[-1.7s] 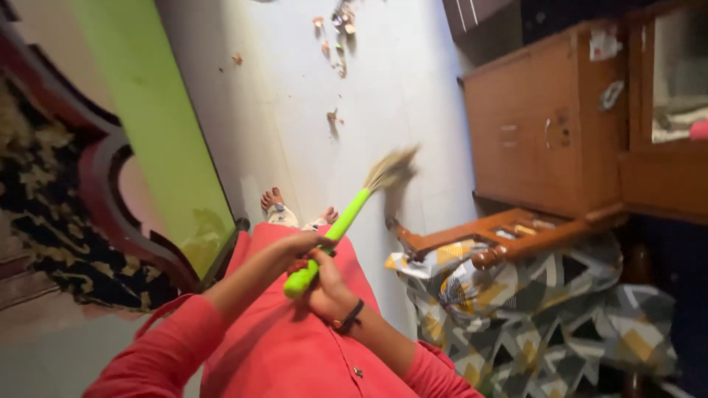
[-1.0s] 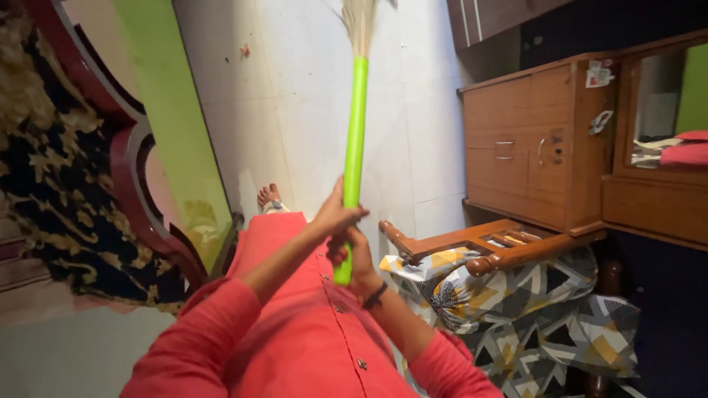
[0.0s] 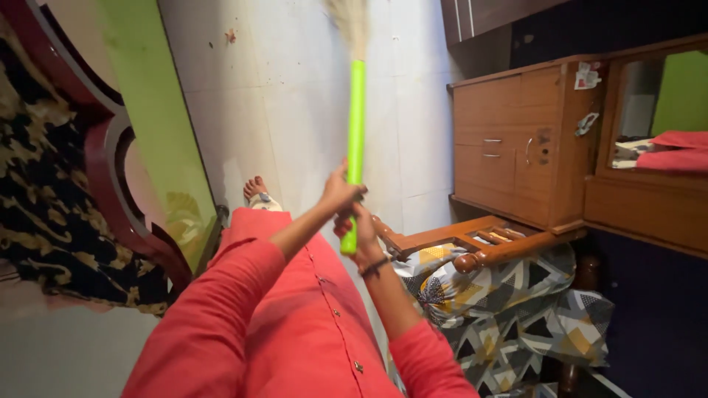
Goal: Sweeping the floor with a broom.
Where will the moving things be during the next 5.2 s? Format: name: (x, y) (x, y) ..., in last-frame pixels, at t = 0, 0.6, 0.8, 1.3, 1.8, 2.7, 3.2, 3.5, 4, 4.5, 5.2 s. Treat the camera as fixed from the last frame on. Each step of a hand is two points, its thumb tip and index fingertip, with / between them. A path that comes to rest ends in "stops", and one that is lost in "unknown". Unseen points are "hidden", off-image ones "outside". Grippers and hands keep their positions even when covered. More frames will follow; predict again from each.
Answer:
grass broom with green handle: (357, 111) (386, 196) (381, 137) (479, 89) (452, 68) (346, 196) (327, 213) (330, 146) outside (376, 131) (425, 33)
left hand: (363, 187)/(354, 166) (365, 221)/(361, 221) (365, 189)/(358, 175) (475, 178)/(452, 144) (448, 130)/(425, 111) (427, 173)/(431, 176) (378, 203)/(367, 209) (370, 139)/(368, 140) (466, 25)/(427, 26) (432, 116)/(410, 135) (491, 80)/(450, 81)
right hand: (350, 201)/(347, 214) (362, 213)/(356, 218) (352, 186)/(347, 191) (463, 193)/(462, 200) (441, 131)/(441, 137) (456, 181)/(449, 199) (402, 220)/(407, 225) (410, 154)/(418, 155) (465, 55)/(467, 61) (471, 130)/(479, 133) (505, 113)/(506, 115)

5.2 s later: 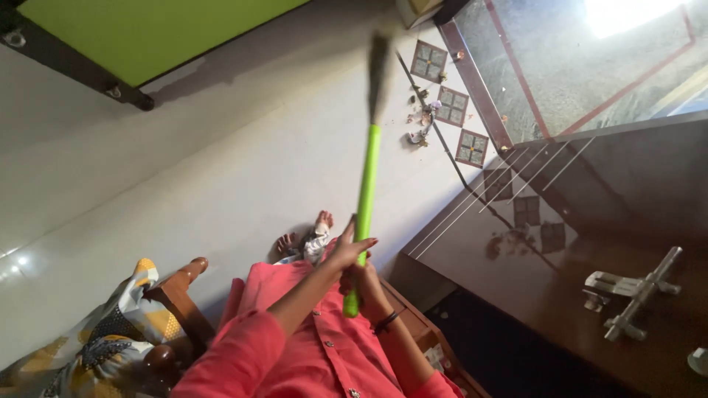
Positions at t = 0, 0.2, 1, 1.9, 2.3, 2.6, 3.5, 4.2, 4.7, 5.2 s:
grass broom with green handle: (372, 155) (308, 171) (406, 180) (317, 256) (408, 196) (368, 197) (485, 192) (449, 246) (474, 207) (469, 257)
left hand: (375, 245)/(358, 217) (342, 258)/(314, 230) (411, 266)/(383, 242) (368, 296)/(362, 304) (417, 277)/(411, 281) (392, 283)/(386, 285) (460, 269)/(450, 263) (460, 302)/(451, 307) (469, 298)/(451, 291) (491, 322)/(478, 322)
right hand: (350, 263)/(349, 266) (324, 283)/(321, 285) (391, 282)/(389, 285) (365, 319)/(368, 326) (402, 294)/(402, 298) (386, 307)/(386, 312) (444, 277)/(442, 280) (471, 314)/(476, 321) (468, 321)/(467, 321) (493, 324)/(497, 331)

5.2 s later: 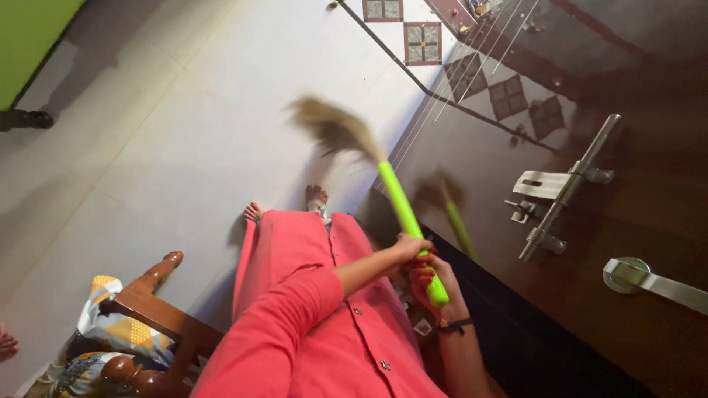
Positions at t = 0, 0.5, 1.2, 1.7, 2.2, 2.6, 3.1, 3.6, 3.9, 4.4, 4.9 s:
grass broom with green handle: (393, 186) (338, 97) (134, 112) (190, 1) (131, 8) outside (311, 51) (411, 33) (452, 49) (399, 78) (225, 4)
left hand: (434, 248)/(426, 250) (369, 215)/(355, 191) (225, 152)/(216, 163) (226, 113)/(220, 109) (173, 110)/(176, 113) (188, 107)/(198, 114) (348, 132)/(350, 150) (389, 113)/(388, 119) (426, 138)/(412, 133) (406, 159)/(400, 162) (291, 86)/(296, 87)
right hand: (422, 256)/(425, 264) (351, 231)/(352, 242) (192, 164)/(188, 174) (191, 128)/(187, 134) (194, 90)/(200, 93) outside/(244, 5) (337, 144)/(340, 150) (370, 104)/(368, 115) (408, 133)/(404, 142) (383, 174)/(379, 178) (278, 110)/(274, 114)

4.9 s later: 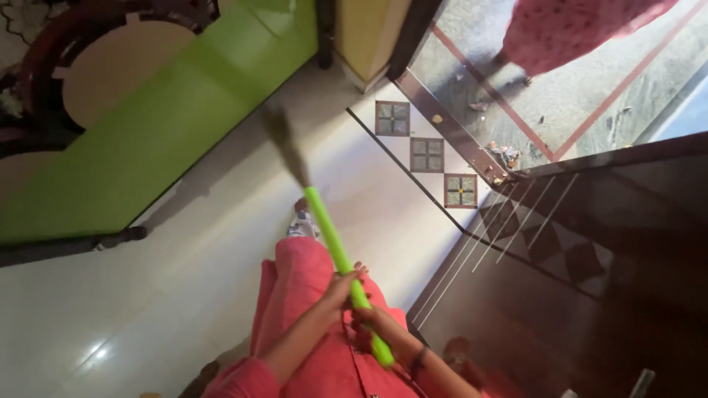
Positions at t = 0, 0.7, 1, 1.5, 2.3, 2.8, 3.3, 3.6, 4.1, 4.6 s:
grass broom with green handle: (322, 216) (353, 163) (395, 147) (376, 118) (363, 135) (382, 163) (380, 151) (376, 207) (465, 175) (379, 302)
left hand: (360, 270)/(362, 267) (360, 225)/(347, 219) (378, 212)/(372, 214) (371, 173)/(364, 178) (363, 223)/(350, 222) (375, 234)/(368, 237) (376, 243)/(372, 246) (391, 283)/(378, 289) (427, 254)/(414, 262) (318, 333)/(299, 342)
right hand: (355, 312)/(351, 314) (341, 217)/(340, 223) (343, 193)/(341, 201) (341, 159)/(339, 167) (329, 218)/(329, 227) (354, 222)/(351, 227) (347, 231)/(348, 236) (388, 265)/(387, 271) (412, 253)/(405, 251) unknown

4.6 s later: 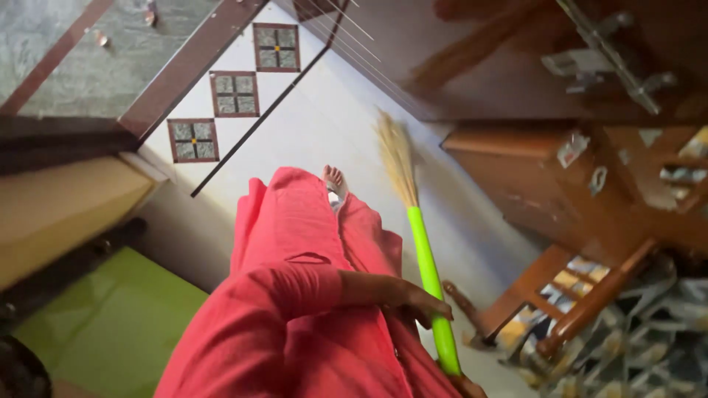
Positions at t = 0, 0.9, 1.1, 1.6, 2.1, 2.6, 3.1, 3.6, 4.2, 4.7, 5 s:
grass broom with green handle: (419, 232) (232, 130) (270, 184) (213, 142) (225, 148) (178, 152) (218, 174) (117, 154) (180, 219) (98, 151) (223, 253)
left hand: (448, 315)/(452, 321) (264, 210)/(245, 182) (279, 271)/(278, 235) (223, 201)/(216, 172) (245, 247)/(217, 201) (201, 214)/(194, 193) (225, 251)/(218, 216) (168, 230)/(148, 207) (189, 259)/(194, 248) (137, 246)/(110, 209) (181, 290)/(197, 272)

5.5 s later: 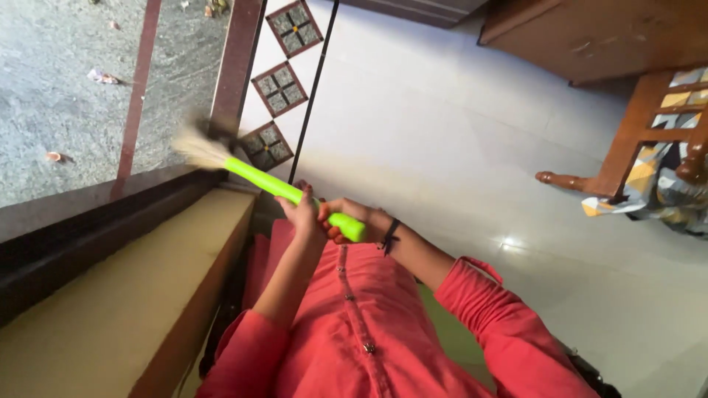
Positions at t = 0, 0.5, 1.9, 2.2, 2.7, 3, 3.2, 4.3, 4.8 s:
grass broom with green handle: (254, 176) (369, 152) (611, 135) (578, 153) (523, 132) (511, 131) (481, 156) (518, 161) (602, 160)
left hand: (311, 189)/(293, 188) (401, 221)/(380, 206) (476, 192)/(470, 187) (487, 198)/(480, 193) (496, 198)/(496, 191) (541, 195)/(533, 204) (495, 198)/(486, 207) (507, 197)/(498, 203) unknown
right hand: (323, 215)/(324, 222) (399, 264)/(397, 265) (578, 183)/(582, 187) (568, 222)/(569, 218) (562, 214)/(555, 206) (538, 233)/(534, 232) (479, 217)/(476, 222) (520, 203)/(513, 208) (614, 212)/(598, 215)

